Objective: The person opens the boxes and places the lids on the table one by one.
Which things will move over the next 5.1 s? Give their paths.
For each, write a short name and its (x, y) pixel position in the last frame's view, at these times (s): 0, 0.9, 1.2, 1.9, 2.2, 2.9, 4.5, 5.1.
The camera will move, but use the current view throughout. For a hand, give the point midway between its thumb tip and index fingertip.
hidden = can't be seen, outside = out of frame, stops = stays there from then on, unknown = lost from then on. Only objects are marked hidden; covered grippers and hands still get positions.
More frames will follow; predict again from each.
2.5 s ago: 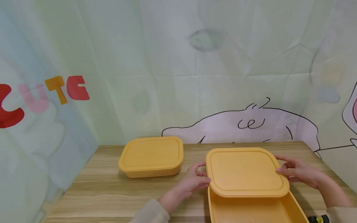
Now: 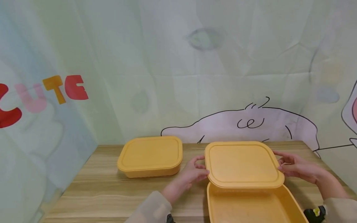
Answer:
yellow plastic lid: (243, 164) (242, 160) (242, 159) (242, 156) (242, 156) (240, 155) (237, 162) (237, 162)
left hand: (201, 164) (201, 159) (201, 158) (202, 155) (202, 155) (201, 157) (201, 164) (201, 164)

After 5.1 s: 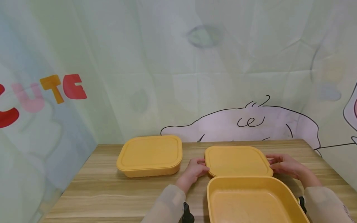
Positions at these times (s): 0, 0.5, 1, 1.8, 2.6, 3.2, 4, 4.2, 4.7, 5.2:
left hand: (201, 164) (201, 165) (200, 164) (194, 166) (184, 168) (167, 168) (145, 171) (142, 173) (133, 172) (123, 169)
right hand: (258, 161) (259, 161) (261, 163) (265, 159) (261, 157) (251, 159) (235, 159) (229, 157) (216, 156) (206, 153)

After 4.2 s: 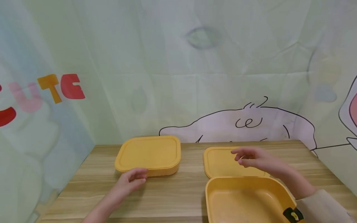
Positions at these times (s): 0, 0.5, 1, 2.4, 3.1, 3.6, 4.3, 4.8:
left hand: (141, 174) (131, 173) (122, 169) (112, 158) (112, 156) stops
right hand: (227, 158) (215, 156) (205, 154) (187, 141) (181, 140) (177, 142) (174, 144) (173, 148)

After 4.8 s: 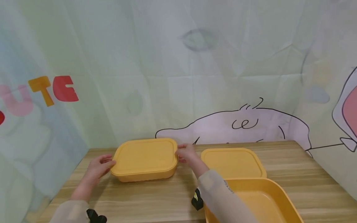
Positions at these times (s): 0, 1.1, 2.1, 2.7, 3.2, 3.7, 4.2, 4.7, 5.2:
yellow box with lid: (145, 160) (145, 159) (145, 160) (145, 161) (145, 164) (145, 167) (145, 168) (145, 170) (144, 174)
left hand: (109, 158) (111, 156) (111, 157) (111, 158) (111, 160) (111, 162) (111, 164) (109, 167) (109, 169)
right hand: (170, 150) (168, 149) (169, 149) (169, 150) (169, 152) (170, 156) (170, 157) (170, 159) (169, 161)

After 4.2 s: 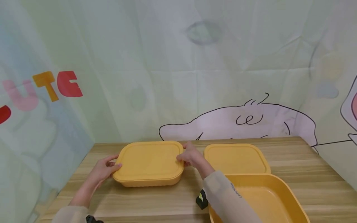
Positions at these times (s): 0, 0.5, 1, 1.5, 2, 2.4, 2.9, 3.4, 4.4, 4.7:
yellow box with lid: (149, 164) (149, 166) (148, 169) (148, 172) (147, 176) (147, 178) (146, 181) (146, 184) (144, 188) (144, 190)
left hand: (115, 159) (114, 162) (114, 164) (113, 167) (113, 170) (113, 171) (111, 174) (110, 177) (109, 180) (108, 182)
right hand: (174, 153) (173, 155) (172, 157) (172, 159) (172, 162) (173, 164) (173, 166) (172, 170) (173, 174) (173, 175)

